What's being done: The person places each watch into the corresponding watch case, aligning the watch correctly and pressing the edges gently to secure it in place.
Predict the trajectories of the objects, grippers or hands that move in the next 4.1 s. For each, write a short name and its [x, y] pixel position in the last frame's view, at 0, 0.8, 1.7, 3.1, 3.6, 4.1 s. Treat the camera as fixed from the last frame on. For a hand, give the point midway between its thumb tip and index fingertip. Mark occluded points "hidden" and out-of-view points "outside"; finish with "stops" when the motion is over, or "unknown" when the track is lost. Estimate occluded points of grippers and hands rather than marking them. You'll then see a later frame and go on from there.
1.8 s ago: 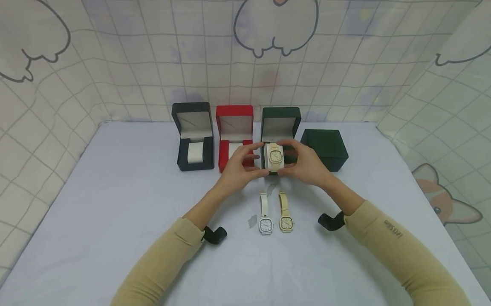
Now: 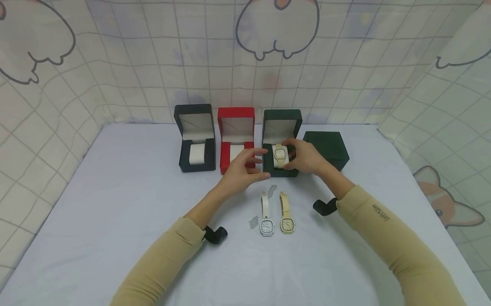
left hand: [266, 162] [268, 164] [267, 135] [270, 117] [273, 116] [278, 121]
right hand: [281, 156] [282, 155] [300, 129] [288, 117] [288, 120] [288, 123]

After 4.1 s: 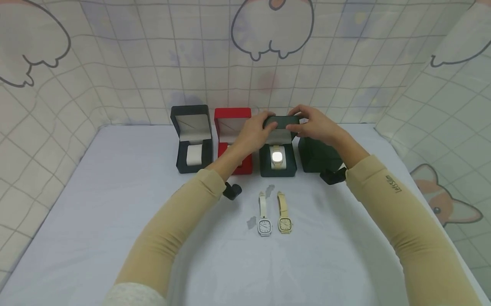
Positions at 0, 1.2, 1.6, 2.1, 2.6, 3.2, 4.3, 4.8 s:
left hand: [275, 121] [276, 129] [276, 130] [276, 133] [276, 135] stops
right hand: [285, 123] [283, 129] [283, 130] [284, 132] [284, 135] stops

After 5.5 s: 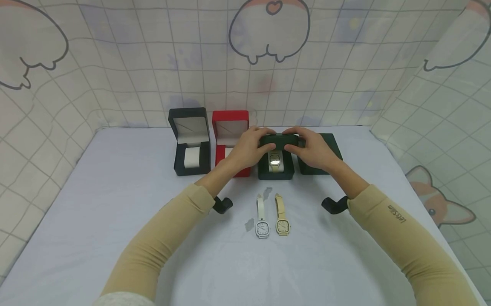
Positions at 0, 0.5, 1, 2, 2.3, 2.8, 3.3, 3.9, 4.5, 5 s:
left hand: [273, 141] [273, 143] [273, 144] [273, 147] [273, 150] [273, 154] [272, 158] [266, 160] [249, 157] [239, 155]
right hand: [282, 141] [282, 143] [282, 144] [281, 148] [281, 150] [281, 154] [281, 157] [283, 162] [289, 167] [287, 181]

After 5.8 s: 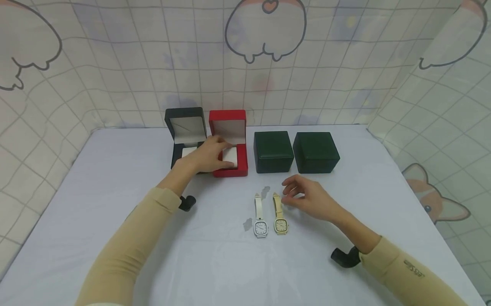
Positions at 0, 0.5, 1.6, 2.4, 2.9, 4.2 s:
gold watch: [280, 218] [280, 218] [280, 218] [279, 218] [278, 213] [276, 204]
right hand: [281, 192] [278, 199] [277, 207] [276, 213] [275, 207] [274, 201]

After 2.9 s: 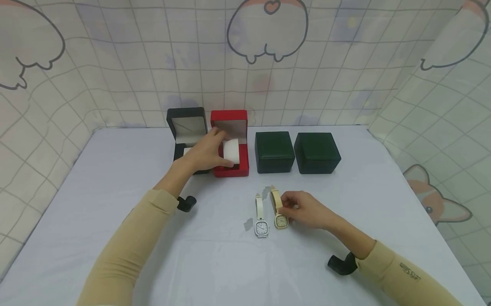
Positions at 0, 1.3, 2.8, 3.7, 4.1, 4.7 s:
white watch cushion: [231, 151] [231, 149] [234, 158] [241, 169] [245, 173] [248, 178]
gold watch: [279, 213] [277, 205] [278, 197] [276, 191] [274, 187] [268, 182]
left hand: [232, 152] [231, 149] [232, 155] [240, 166] [243, 170] [247, 175]
right hand: [276, 208] [275, 201] [277, 192] [275, 185] [274, 181] [268, 177]

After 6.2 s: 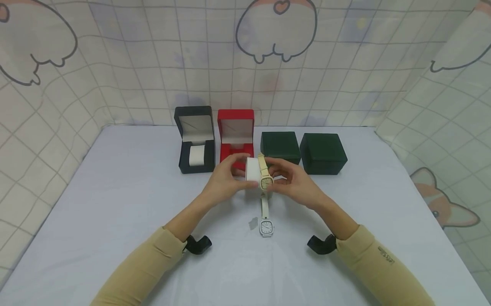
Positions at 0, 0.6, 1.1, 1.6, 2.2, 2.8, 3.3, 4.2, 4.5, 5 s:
white watch cushion: [254, 171] [255, 169] [256, 168] [256, 166] [257, 164] [257, 165] [259, 165] [263, 163] [261, 163] [263, 168]
gold watch: [265, 177] [266, 173] [267, 170] [267, 167] [267, 164] [268, 165] [271, 166] [274, 164] [271, 165] [270, 173]
right hand: [264, 173] [264, 175] [266, 174] [269, 173] stops

